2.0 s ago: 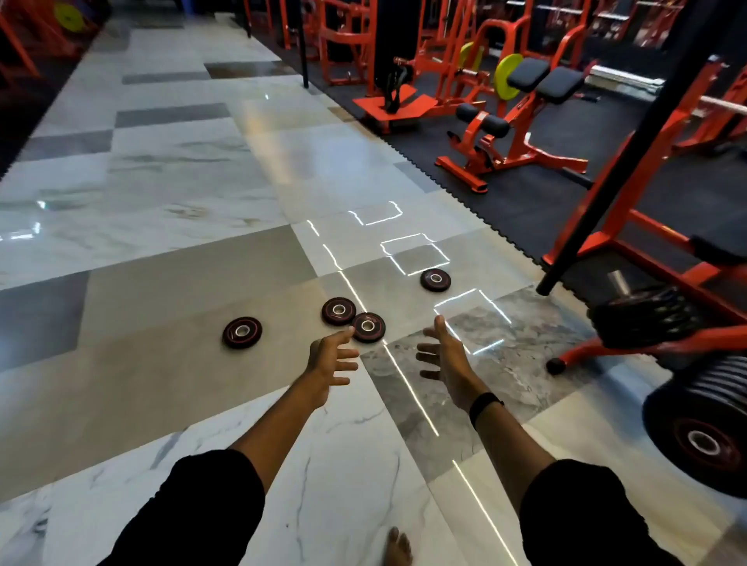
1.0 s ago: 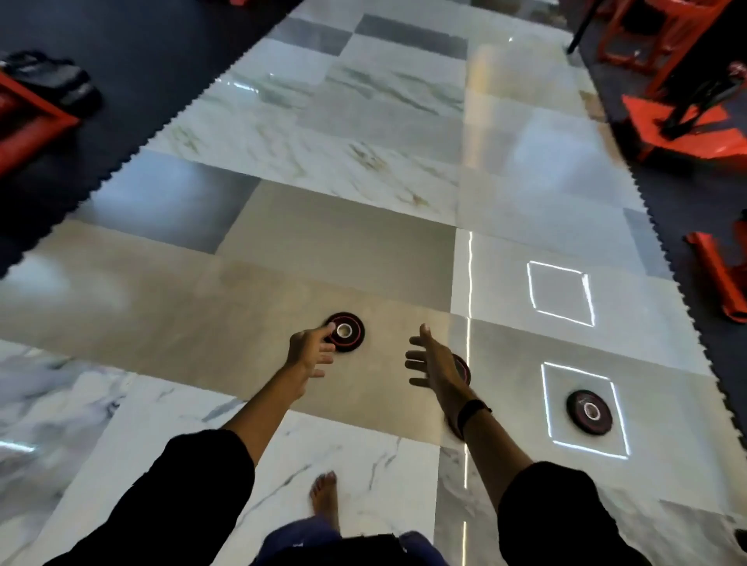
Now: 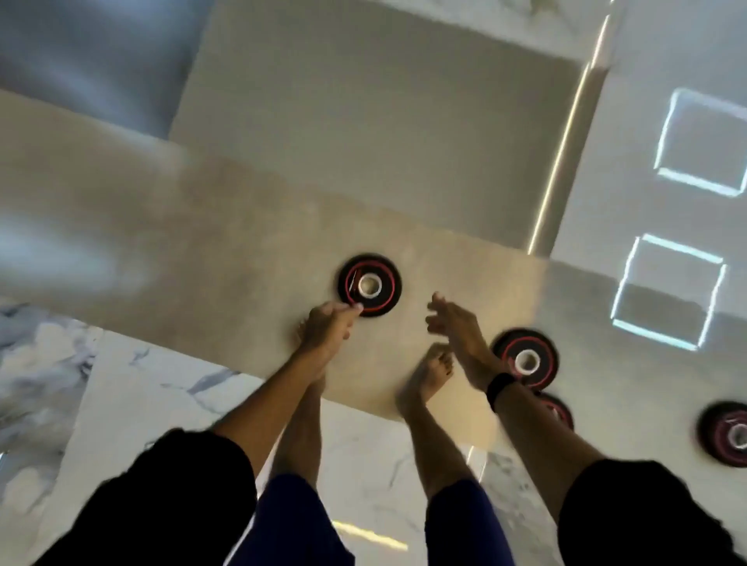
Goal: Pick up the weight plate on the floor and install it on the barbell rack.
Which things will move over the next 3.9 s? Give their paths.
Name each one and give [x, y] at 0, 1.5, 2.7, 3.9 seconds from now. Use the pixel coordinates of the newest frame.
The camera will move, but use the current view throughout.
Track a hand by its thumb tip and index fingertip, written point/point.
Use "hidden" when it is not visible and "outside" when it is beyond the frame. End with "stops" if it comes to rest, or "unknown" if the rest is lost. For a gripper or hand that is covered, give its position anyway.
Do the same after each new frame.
left hand: [361, 307]/[357, 315] [367, 285]/[358, 284] unknown
right hand: [437, 295]/[424, 317] [403, 293]/[400, 303] unknown

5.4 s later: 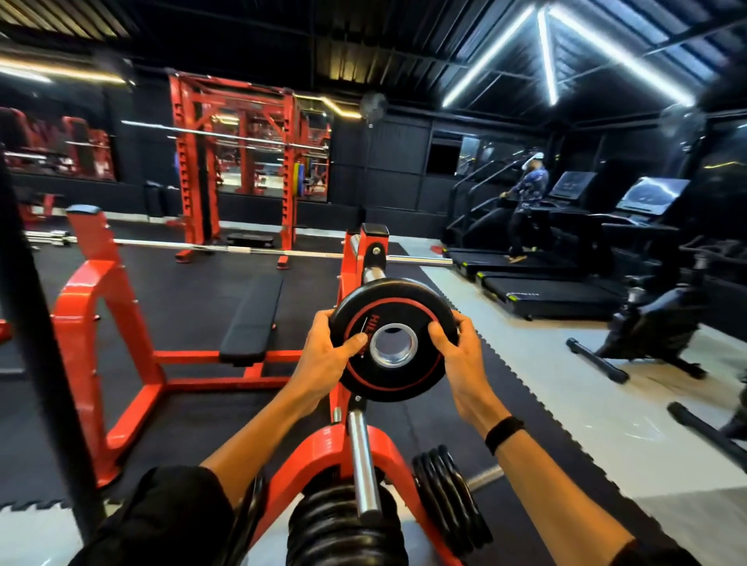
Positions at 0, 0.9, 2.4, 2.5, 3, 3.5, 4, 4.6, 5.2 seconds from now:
black weight plate with red ring: [393, 342] [390, 262] hidden hidden hidden hidden hidden hidden hidden
left hand: [362, 336]/[350, 317] [359, 276]/[338, 268] unknown
right hand: [430, 324]/[435, 315] [399, 268]/[407, 260] unknown

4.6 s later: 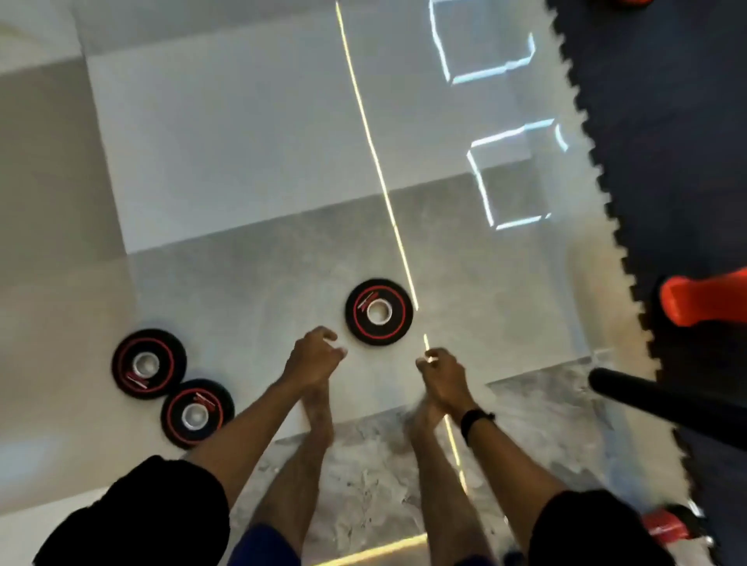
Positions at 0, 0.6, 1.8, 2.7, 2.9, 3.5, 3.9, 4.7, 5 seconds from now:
black weight plate with red ring: [378, 312] [382, 304] [411, 398] hidden hidden hidden hidden hidden hidden
left hand: [346, 355]/[338, 345] [375, 301]/[351, 291] [386, 382]/[349, 368] unknown
right hand: [414, 361]/[420, 361] [398, 303]/[413, 305] [444, 438]/[455, 427] unknown

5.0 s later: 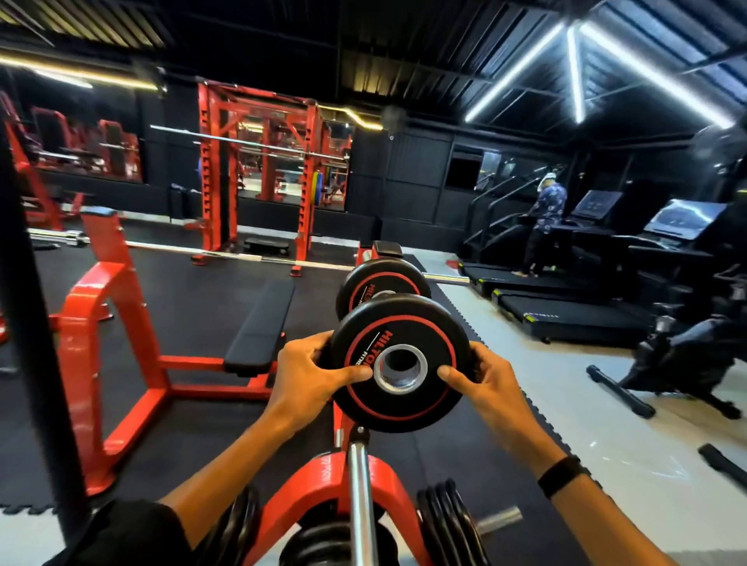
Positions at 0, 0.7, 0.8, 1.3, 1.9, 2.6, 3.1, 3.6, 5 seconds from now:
black weight plate with red ring: [399, 365] [393, 316] [389, 306] [389, 308] [390, 308] hidden hidden hidden hidden
left hand: [370, 375]/[359, 343] [373, 323]/[334, 280] [372, 316]/[314, 270] [366, 316]/[308, 291] [206, 478]/[158, 483] unknown
right hand: [438, 372]/[443, 349] [416, 325]/[441, 296] [412, 317]/[453, 283] [413, 319]/[447, 289] [262, 455]/[262, 449] unknown

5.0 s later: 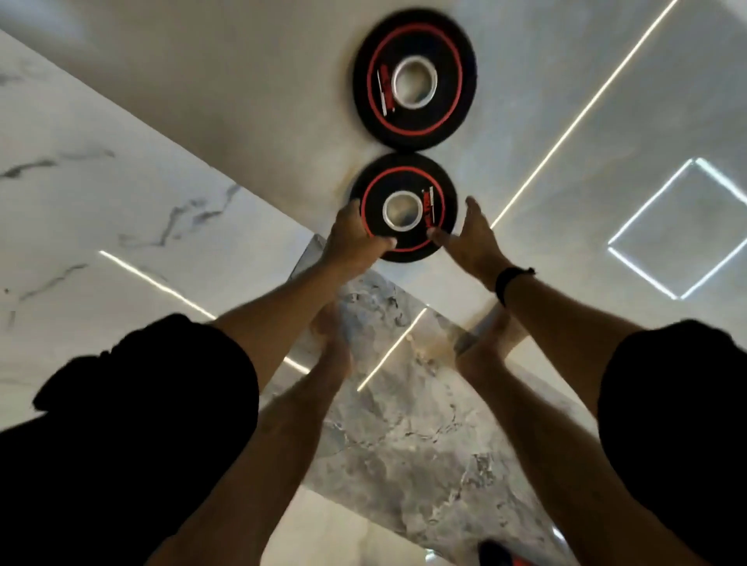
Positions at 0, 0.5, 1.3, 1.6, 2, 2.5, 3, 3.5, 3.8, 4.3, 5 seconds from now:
black weight plate with red ring: [403, 209] [408, 216] hidden hidden hidden hidden hidden outside outside outside outside
left hand: [395, 242]/[358, 208] [404, 197]/[372, 203] unknown
right hand: [427, 231]/[468, 206] [428, 203]/[444, 212] unknown

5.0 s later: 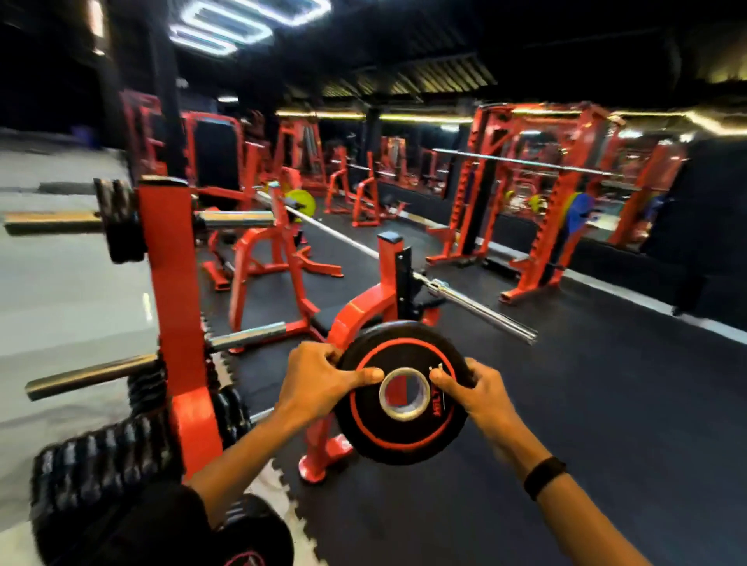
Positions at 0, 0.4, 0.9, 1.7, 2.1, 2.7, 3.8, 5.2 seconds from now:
black weight plate with red ring: [404, 393] [363, 308] [321, 249] [289, 220] [268, 218] [215, 218] hidden hidden
left hand: [386, 372]/[337, 380] [354, 291]/[316, 306] [315, 233]/[296, 241] [291, 215]/[280, 216] [274, 215]/[270, 212] [222, 213]/[190, 188] [21, 440]/outside unknown
right hand: [431, 376]/[434, 371] [380, 296]/[379, 292] [328, 228]/[323, 234] [285, 184]/[288, 206] [251, 185]/[261, 205] [214, 184]/[196, 195] [24, 370]/[6, 416] outside

